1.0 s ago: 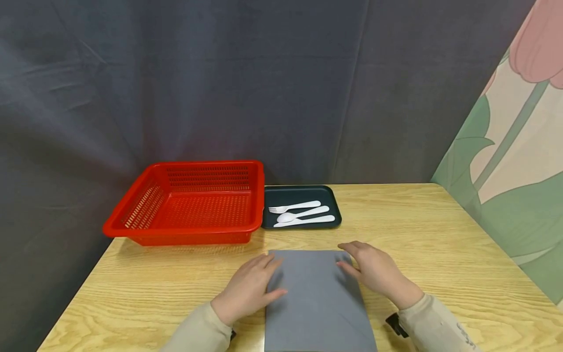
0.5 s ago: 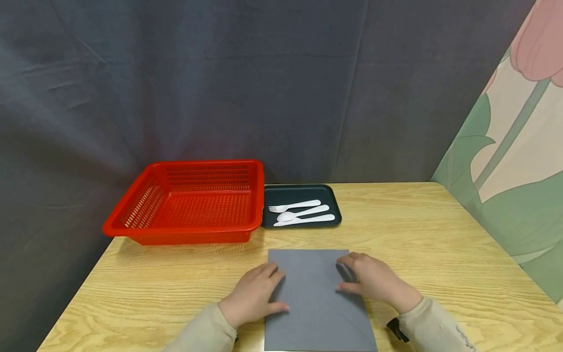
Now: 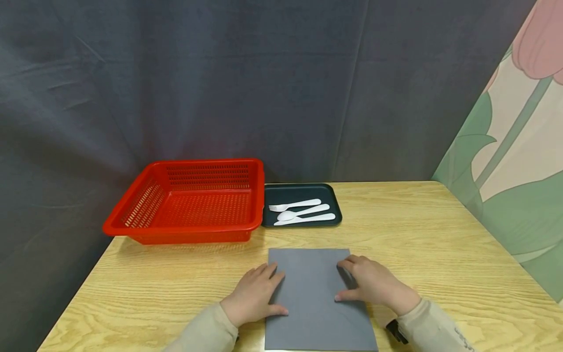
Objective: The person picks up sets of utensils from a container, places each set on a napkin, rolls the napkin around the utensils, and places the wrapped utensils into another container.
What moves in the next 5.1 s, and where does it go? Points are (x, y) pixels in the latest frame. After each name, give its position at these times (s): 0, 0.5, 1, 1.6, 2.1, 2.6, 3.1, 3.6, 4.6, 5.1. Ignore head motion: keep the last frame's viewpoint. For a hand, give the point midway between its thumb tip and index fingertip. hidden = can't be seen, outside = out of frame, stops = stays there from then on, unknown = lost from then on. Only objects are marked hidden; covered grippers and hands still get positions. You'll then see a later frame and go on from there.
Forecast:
left hand: (292, 294) (290, 297) (290, 298) (292, 301) (291, 308) (291, 315) (291, 315) (291, 313) (290, 319) (289, 323)

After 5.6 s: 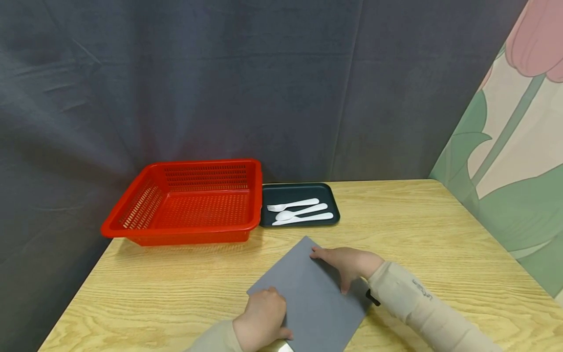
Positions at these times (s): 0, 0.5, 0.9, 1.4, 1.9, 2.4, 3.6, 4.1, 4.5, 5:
left hand: (290, 325) (291, 325) (291, 325) (293, 315) (292, 312) (290, 306) (287, 301) stops
right hand: (334, 274) (332, 273) (332, 274) (334, 273) (342, 286) (344, 288) (343, 290) (344, 291) (344, 291) (340, 282)

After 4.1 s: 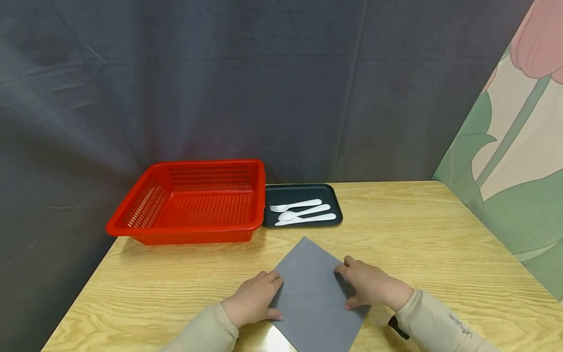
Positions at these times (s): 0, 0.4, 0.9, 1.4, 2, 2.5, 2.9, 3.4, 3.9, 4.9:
right hand: (346, 292) (347, 292) (343, 283) (341, 274) (340, 265) (341, 259) (341, 256) (340, 251) (341, 247) (340, 240)

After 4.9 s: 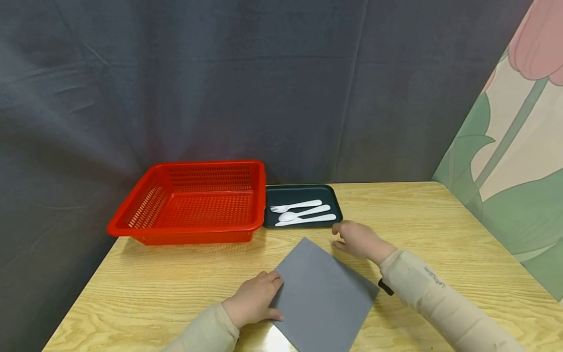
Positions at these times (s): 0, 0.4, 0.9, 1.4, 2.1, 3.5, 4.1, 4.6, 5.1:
right hand: (340, 241) (339, 237) (339, 235) (338, 232) (338, 229) (334, 223) (334, 220) (331, 218) (329, 217)

